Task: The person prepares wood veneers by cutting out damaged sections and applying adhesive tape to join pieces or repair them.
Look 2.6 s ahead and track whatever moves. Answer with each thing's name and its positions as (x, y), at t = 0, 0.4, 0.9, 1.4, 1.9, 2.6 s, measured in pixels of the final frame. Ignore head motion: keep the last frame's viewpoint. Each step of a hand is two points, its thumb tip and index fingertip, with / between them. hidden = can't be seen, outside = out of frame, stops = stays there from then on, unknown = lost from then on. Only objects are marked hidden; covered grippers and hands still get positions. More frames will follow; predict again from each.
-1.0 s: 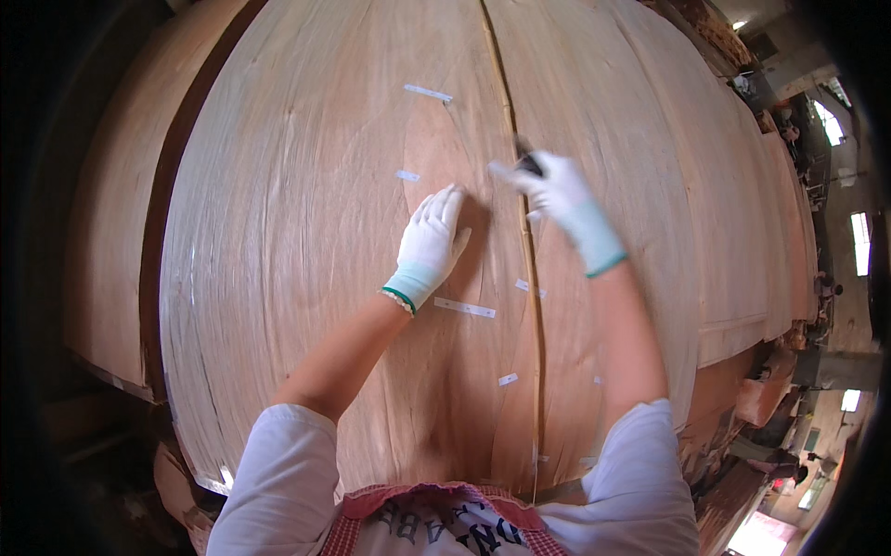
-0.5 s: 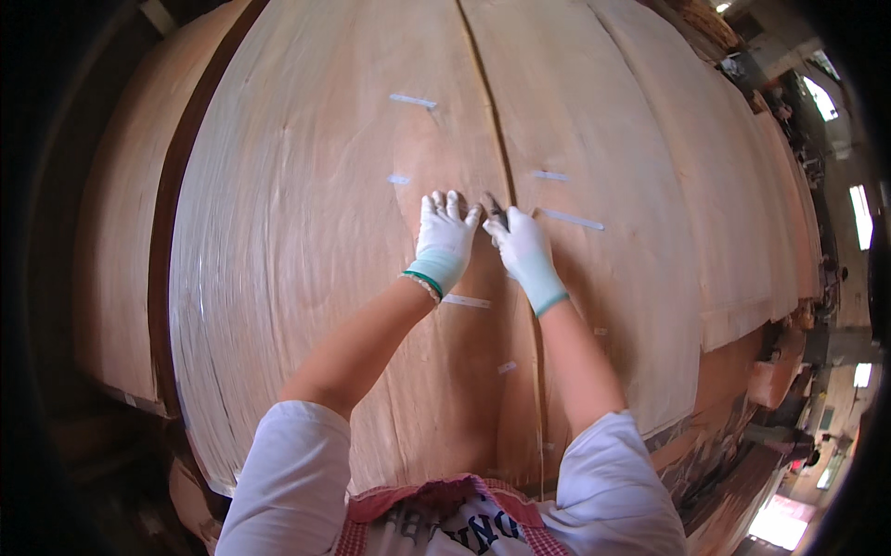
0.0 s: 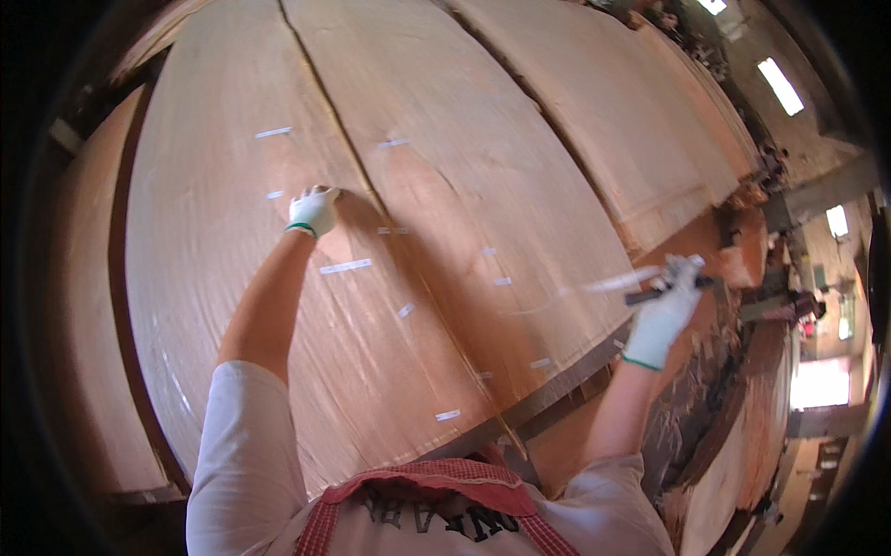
small black knife: (654, 292) (756, 354) (736, 348) (593, 456) (408, 518) (222, 403)
long white tape strip: (613, 284) (688, 345) (674, 361) hidden hidden hidden
left hand: (328, 206)/(334, 194) (441, 293)/(438, 270) (406, 417)/(398, 400) (444, 468)/(434, 456) outside (218, 533)/(217, 528)
right hand: (700, 261)/(683, 260) (753, 331)/(751, 324) (725, 343)/(723, 347) (555, 474)/(553, 469) (403, 535)/(405, 509) (215, 410)/(229, 406)

